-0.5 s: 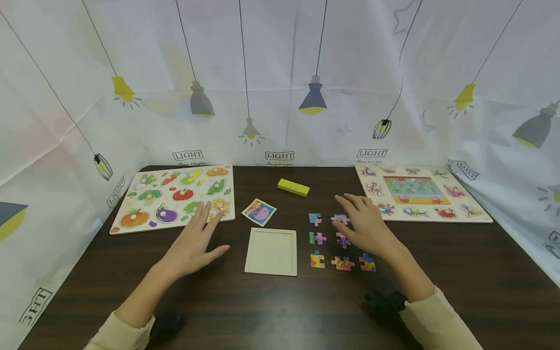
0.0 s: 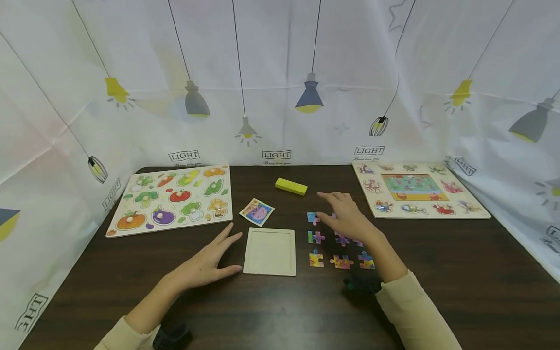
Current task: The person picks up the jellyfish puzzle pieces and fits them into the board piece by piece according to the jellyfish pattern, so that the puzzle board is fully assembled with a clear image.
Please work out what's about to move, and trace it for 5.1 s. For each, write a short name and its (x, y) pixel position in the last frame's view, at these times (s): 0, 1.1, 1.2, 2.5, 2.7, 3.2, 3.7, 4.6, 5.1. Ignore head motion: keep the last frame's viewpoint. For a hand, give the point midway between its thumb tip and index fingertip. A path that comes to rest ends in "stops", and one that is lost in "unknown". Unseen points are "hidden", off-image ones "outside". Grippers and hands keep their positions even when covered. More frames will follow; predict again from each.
blue and pink corner puzzle piece: (313, 218) (312, 216) (312, 217) (307, 214) (301, 213) (282, 224) (264, 235) (255, 237) (255, 237)
left hand: (253, 247) (259, 261) stops
right hand: (326, 203) (322, 216) (322, 217) (319, 210) (314, 209) (295, 220) (278, 228) (269, 231) (268, 233)

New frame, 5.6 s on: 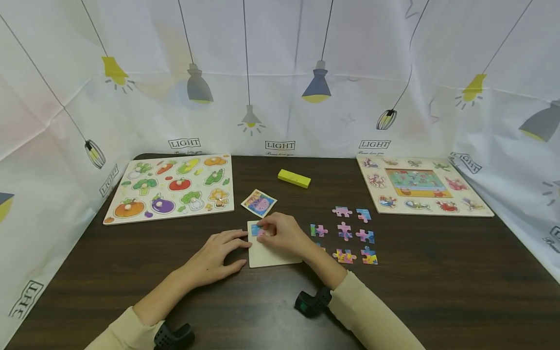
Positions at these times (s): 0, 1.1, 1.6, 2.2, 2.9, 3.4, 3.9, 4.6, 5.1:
pink puzzle piece with jellyfish eyes: (342, 211) (342, 211) (342, 211) (342, 211) (342, 211) (342, 211) (342, 212) (342, 206) (332, 205)
right hand: (268, 230) (270, 229) (283, 219) (312, 205) (348, 201) (352, 208) (353, 210) (351, 203) (342, 202)

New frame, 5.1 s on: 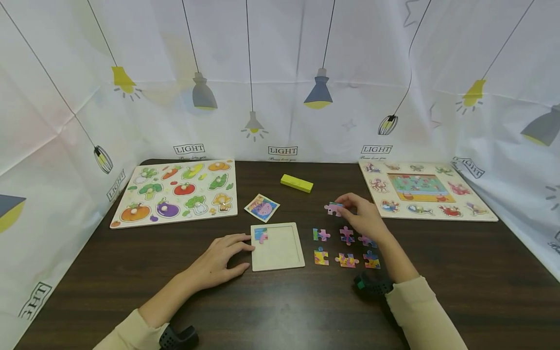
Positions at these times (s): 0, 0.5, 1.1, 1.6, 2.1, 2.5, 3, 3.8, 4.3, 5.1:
pink puzzle piece with jellyfish eyes: (334, 208) (319, 212) (301, 222) (292, 223) (279, 228) (272, 232) stops
right hand: (345, 205) (331, 208) (314, 219) (305, 220) (294, 223) (289, 225) (287, 227) (283, 233) (283, 233) (279, 236)

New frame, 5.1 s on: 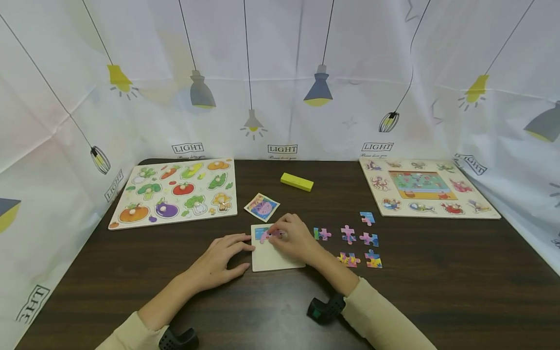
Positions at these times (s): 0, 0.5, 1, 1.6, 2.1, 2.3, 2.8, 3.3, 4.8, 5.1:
blue corner puzzle piece with pink tab: (367, 218) (367, 218) (367, 218) (367, 218) (367, 218) (367, 218) (367, 218) (367, 218) (347, 213) (336, 214)
right hand: (279, 235) (279, 235) (287, 227) (319, 217) (344, 211) (354, 209) (371, 212) (374, 214) (358, 209) (347, 210)

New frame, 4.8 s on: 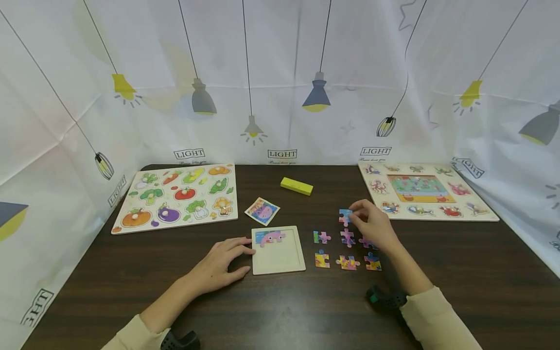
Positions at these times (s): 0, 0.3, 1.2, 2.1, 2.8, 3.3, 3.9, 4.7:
blue corner puzzle piece with pink tab: (346, 216) (335, 217) (302, 217) (287, 231) stops
right hand: (357, 212) (347, 213) (315, 213) (299, 226) (298, 229) (295, 231) stops

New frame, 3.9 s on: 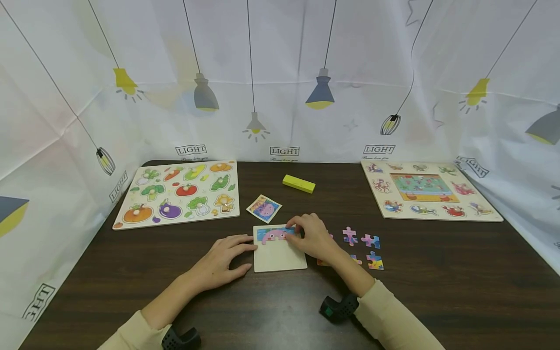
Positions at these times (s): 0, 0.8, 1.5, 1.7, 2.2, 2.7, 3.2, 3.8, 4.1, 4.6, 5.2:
green and pink puzzle piece: (323, 235) (323, 235) (323, 235) (323, 235) (323, 235) (324, 236) (324, 235) (322, 235) (315, 232) (297, 233) (279, 235)
right hand: (295, 231) (296, 232) (321, 229) (328, 230) (337, 233) (334, 236) (335, 235) (335, 231) (328, 227) (310, 227) (292, 230)

